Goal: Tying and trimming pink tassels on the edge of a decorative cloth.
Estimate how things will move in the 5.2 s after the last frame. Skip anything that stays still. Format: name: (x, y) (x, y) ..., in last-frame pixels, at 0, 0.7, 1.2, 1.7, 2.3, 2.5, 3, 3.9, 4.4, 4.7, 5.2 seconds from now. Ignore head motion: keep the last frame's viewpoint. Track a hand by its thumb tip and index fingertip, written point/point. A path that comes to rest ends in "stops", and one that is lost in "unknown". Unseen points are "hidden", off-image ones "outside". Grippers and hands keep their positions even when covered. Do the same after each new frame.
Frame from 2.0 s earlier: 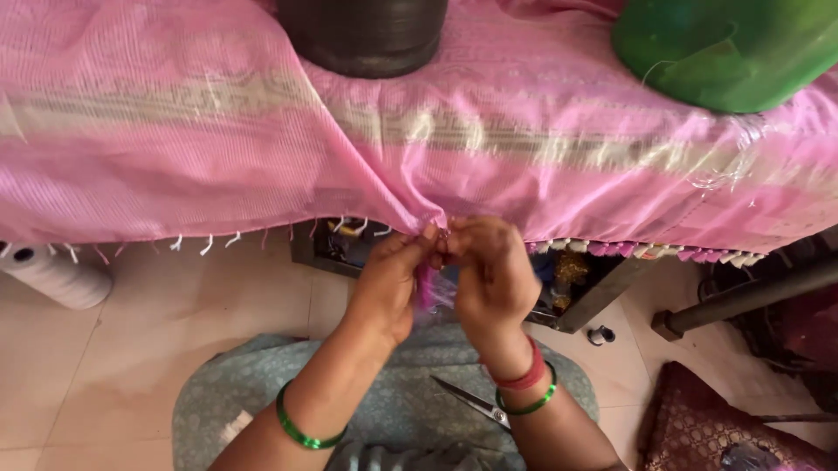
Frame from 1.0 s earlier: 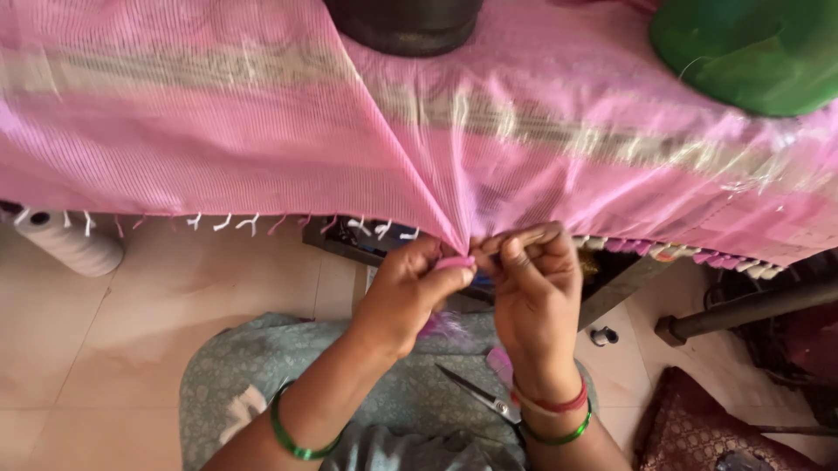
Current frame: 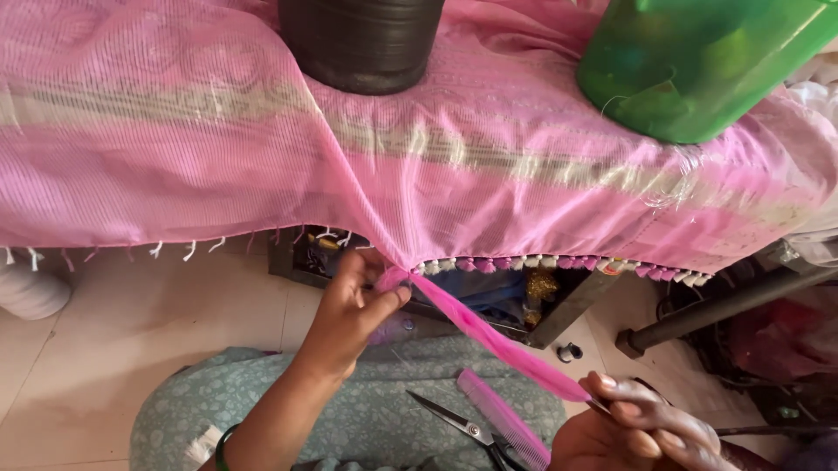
pink thread bundle: (484, 334) (500, 317) (499, 303) (459, 333) (367, 300) (365, 294) (368, 306) (360, 290) (372, 309) (373, 289) (378, 291)
pink plastic comb: (504, 419) (504, 419) (504, 419) (504, 419) hidden hidden hidden (498, 390) (471, 268) (467, 305) (464, 296)
thin metal needle: (613, 413) (636, 387) (666, 374) hidden hidden hidden hidden hidden hidden hidden hidden
left hand: (402, 291)/(395, 260) (400, 257)/(413, 268) (385, 249)/(399, 267) (375, 296)/(382, 276) (363, 291)/(375, 296) (355, 291)/(355, 282) (371, 280)/(378, 278) (370, 244)/(385, 250) (371, 246)/(383, 258) (381, 255)/(393, 267) (386, 257)/(396, 267)
right hand: (653, 444)/(666, 427) (661, 402)/(675, 410) (671, 389)/(661, 374) (590, 343)/(574, 354) (381, 275)/(379, 269) (378, 269)/(370, 275) (387, 284)/(403, 267) (492, 382)/(493, 365) (442, 286)/(408, 264) (416, 316)/(405, 322) (427, 292)/(409, 310)

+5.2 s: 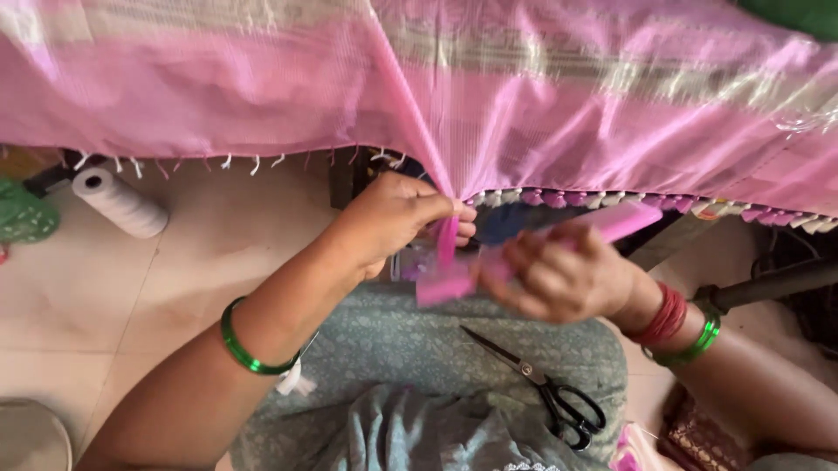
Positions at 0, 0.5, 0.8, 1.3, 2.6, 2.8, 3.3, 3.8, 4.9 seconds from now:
pink thread bundle: (446, 241) (436, 260) (445, 253) (440, 264) (450, 250) (447, 232) (439, 266) (446, 273) (436, 244)
pink plastic comb: (540, 253) (540, 234) (532, 251) (546, 234) (416, 377) stops
left hand: (458, 205)/(467, 217) (460, 210)/(467, 222) (459, 209)/(468, 220) (457, 210)/(465, 222) (457, 224)/(467, 223) (454, 242)/(457, 235) (451, 231)/(465, 227) (430, 225)/(431, 219) (431, 226)/(442, 230)
right hand: (499, 246)/(479, 263) (499, 243)/(490, 234) (493, 250)/(483, 253) (499, 240)/(495, 229) (461, 245)/(445, 248) (483, 225)/(475, 220) (464, 235)/(444, 237) (516, 247)/(522, 245) (459, 286)/(433, 272)

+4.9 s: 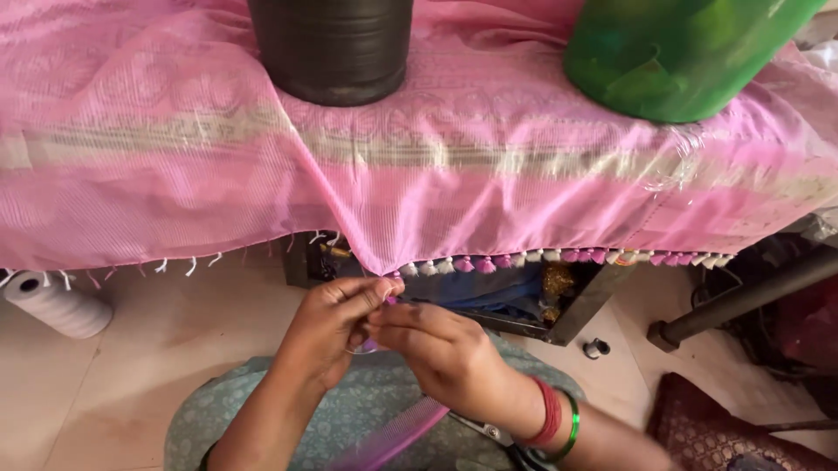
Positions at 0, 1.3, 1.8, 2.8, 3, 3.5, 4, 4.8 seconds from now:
pink thread bundle: (389, 304) (388, 302) (380, 333) (355, 268) (347, 290) (359, 313) hidden hidden
left hand: (381, 288)/(393, 289) (381, 279)/(398, 281) (375, 277)/(389, 278) (347, 282)/(350, 270) (360, 282)/(356, 275) (367, 289)/(371, 280) (359, 290)/(353, 282) (347, 288)/(348, 277)
right hand: (405, 343)/(378, 334) (383, 334)/(403, 307) (397, 342)/(393, 333) (359, 244)/(355, 237) (342, 246)/(332, 229) (414, 306)/(398, 301) (350, 272)/(329, 261) (351, 254)/(345, 253)

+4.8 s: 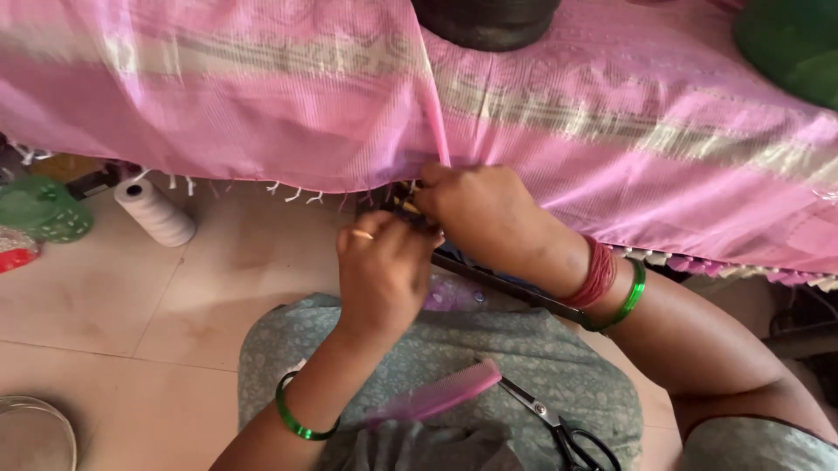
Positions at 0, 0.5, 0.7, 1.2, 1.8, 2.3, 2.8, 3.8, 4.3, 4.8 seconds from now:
pink thread bundle: hidden (444, 288) (455, 266) (458, 275) (445, 271) (455, 245) (466, 250) (460, 282) (470, 262) (465, 296)
left hand: (431, 243)/(436, 233) (459, 254)/(459, 245) (467, 263)/(454, 260) (446, 249)/(441, 241) (433, 235)/(426, 227) (457, 263)/(448, 255) (462, 268)/(464, 262) (460, 269)/(454, 265) (483, 287)/(476, 273) (458, 271)/(464, 250)
right hand: (439, 210)/(434, 207) (478, 242)/(471, 240) (473, 242)/(466, 243) (470, 244)/(467, 244) (466, 243)/(464, 239) (464, 242)/(465, 237) (497, 274)/(483, 259) (487, 255)/(484, 249) (486, 266)/(482, 261) (496, 270)/(487, 258)

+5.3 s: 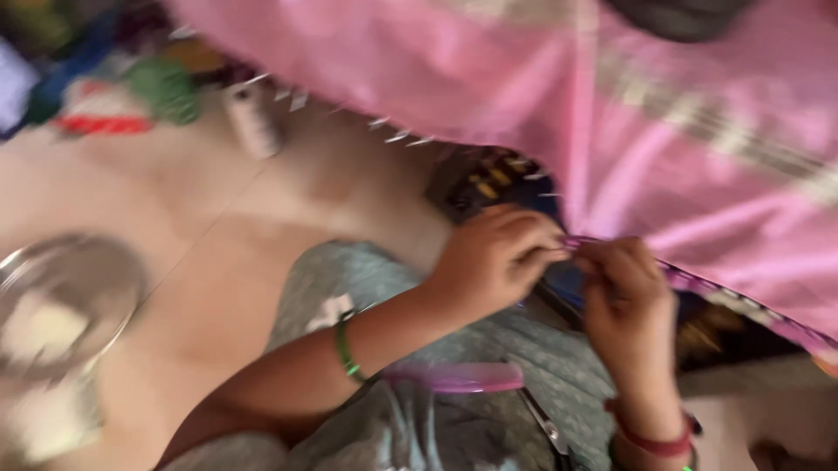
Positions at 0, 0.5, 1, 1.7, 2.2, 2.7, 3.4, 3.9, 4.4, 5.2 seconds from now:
pink thread bundle: (571, 245) (554, 266) (537, 286) (553, 287) (566, 288) (583, 291) (509, 270) (530, 233) (504, 249) (498, 251)
black-handled scissors: (551, 436) (551, 436) (551, 436) (551, 436) (551, 436) (551, 436) (551, 436) (551, 436) (563, 413) (606, 333)
left hand: (554, 252)/(552, 245) (565, 238)/(550, 240) (565, 262)/(563, 260) (586, 254)/(581, 244) (603, 263)/(598, 254) (578, 239)/(593, 239) (516, 255)/(514, 249) (540, 193)/(534, 196) (536, 204)/(529, 204) (516, 205)/(510, 204)
right hand: (596, 271)/(582, 255) (578, 249)/(585, 235) (594, 258)/(607, 232) (625, 268)/(626, 251) (603, 281)/(627, 259) (621, 266)/(638, 275) outside/(557, 457) outside unknown

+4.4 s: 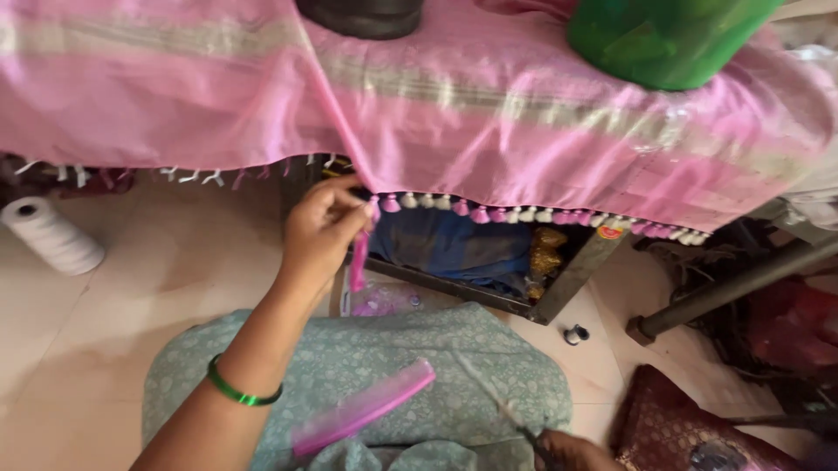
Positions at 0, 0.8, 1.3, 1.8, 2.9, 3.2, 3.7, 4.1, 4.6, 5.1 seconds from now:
pink thread bundle: (360, 255) (356, 259) (368, 236) (371, 255) (404, 285) (438, 310) (482, 313) (627, 394) (557, 296) (616, 464)
black-handled scissors: (474, 369) (436, 281) (482, 280) (455, 241) (482, 404) stops
left hand: (370, 208)/(364, 210) (355, 215)/(348, 216) (380, 202)/(388, 201) (375, 220)/(388, 222) (408, 269)/(415, 273) (427, 268)/(441, 275) (348, 207)/(359, 196) (357, 235)/(361, 219) (333, 384)/(332, 373) (257, 357)/(256, 355)

